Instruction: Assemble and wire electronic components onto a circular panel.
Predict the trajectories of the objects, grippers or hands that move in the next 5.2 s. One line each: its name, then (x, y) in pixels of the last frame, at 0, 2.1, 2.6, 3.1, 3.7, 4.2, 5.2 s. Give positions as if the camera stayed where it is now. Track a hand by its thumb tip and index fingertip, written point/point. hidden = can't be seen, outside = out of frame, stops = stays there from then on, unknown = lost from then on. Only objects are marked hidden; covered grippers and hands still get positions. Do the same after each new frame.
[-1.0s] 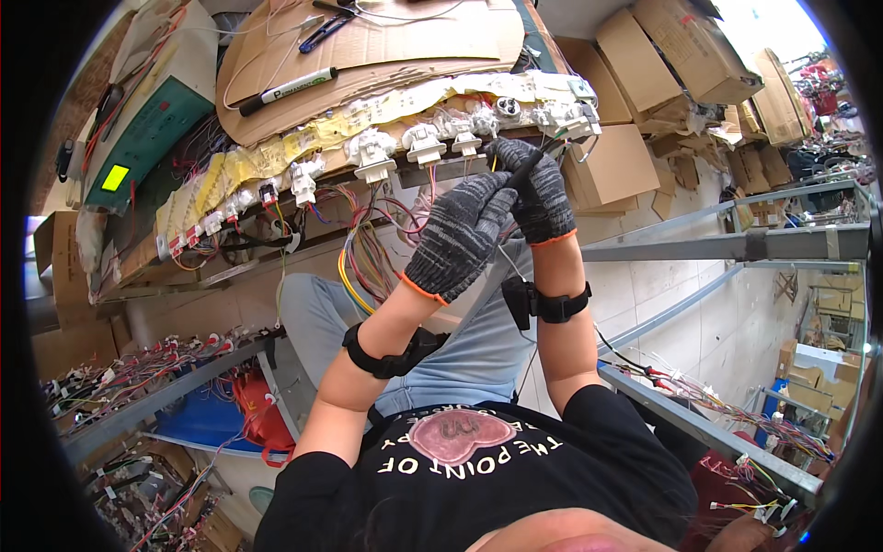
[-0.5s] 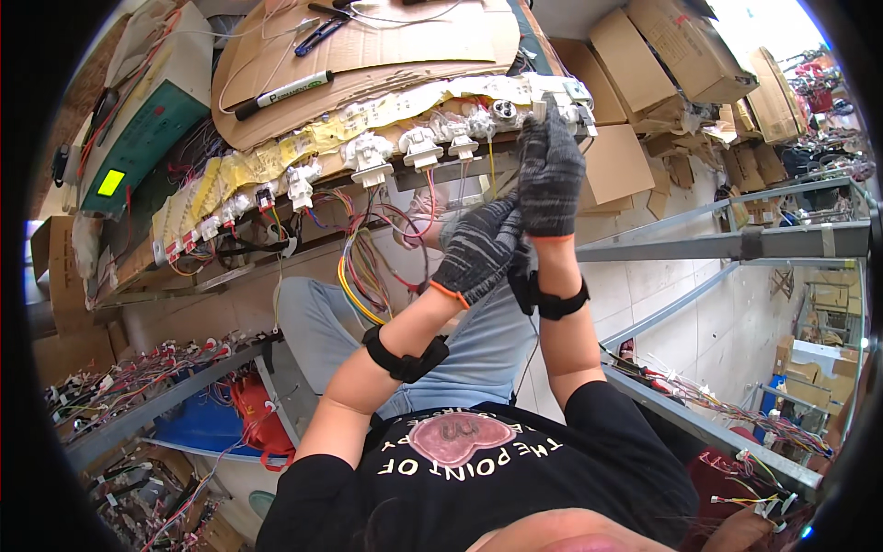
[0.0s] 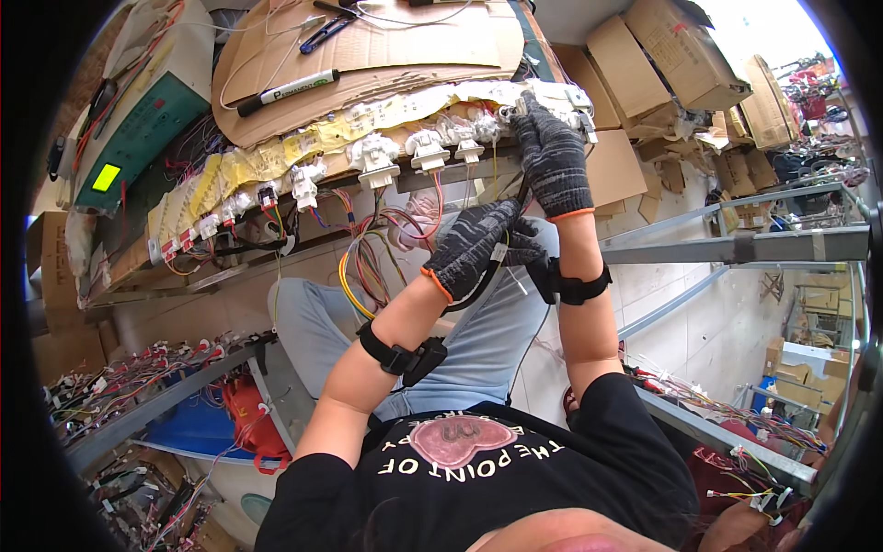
multicolored wire harness with black sleeves: (382, 255) (363, 241) (364, 245) (359, 249) (359, 245) stops
left hand: (518, 217)/(529, 221) (271, 246)/(265, 238) (258, 259)/(261, 252) (215, 251)/(217, 246) (221, 236)/(228, 233) (221, 235)/(231, 232) (242, 231)/(224, 229)
right hand: (525, 117)/(526, 94) (542, 120)/(540, 87) (542, 119)/(541, 88) (539, 106)/(536, 85) (550, 117)/(540, 86) (547, 114)/(540, 84) (540, 115)/(534, 83)

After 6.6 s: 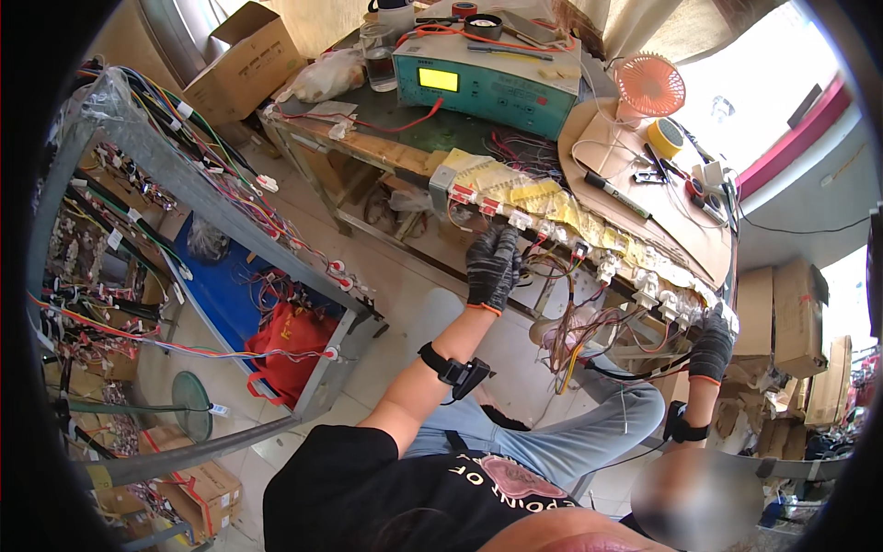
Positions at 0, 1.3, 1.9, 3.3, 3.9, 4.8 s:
left hand: (511, 232)/(518, 236) (490, 228)/(495, 225) (474, 222)/(488, 215) (486, 222)/(485, 222) (481, 219)/(482, 210) (473, 222)/(478, 219)
right hand: (708, 321)/(719, 306) (492, 281)/(499, 263) (505, 275)/(505, 261) (507, 278)/(506, 265) (511, 273)/(512, 259) (504, 227)/(503, 227)

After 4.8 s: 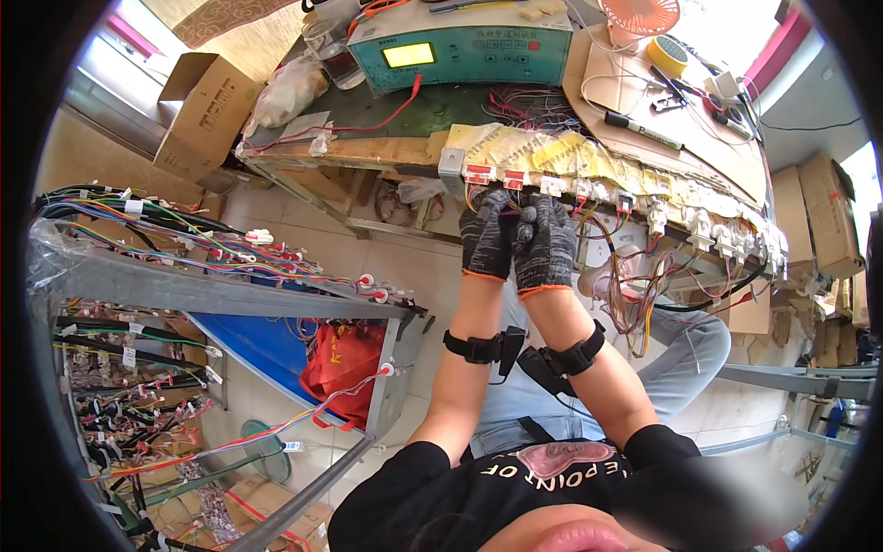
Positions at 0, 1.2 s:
multicolored wire harness with black sleeves: (625, 287) (656, 284)
right hand: (537, 197)/(535, 196) (590, 257)/(578, 241)

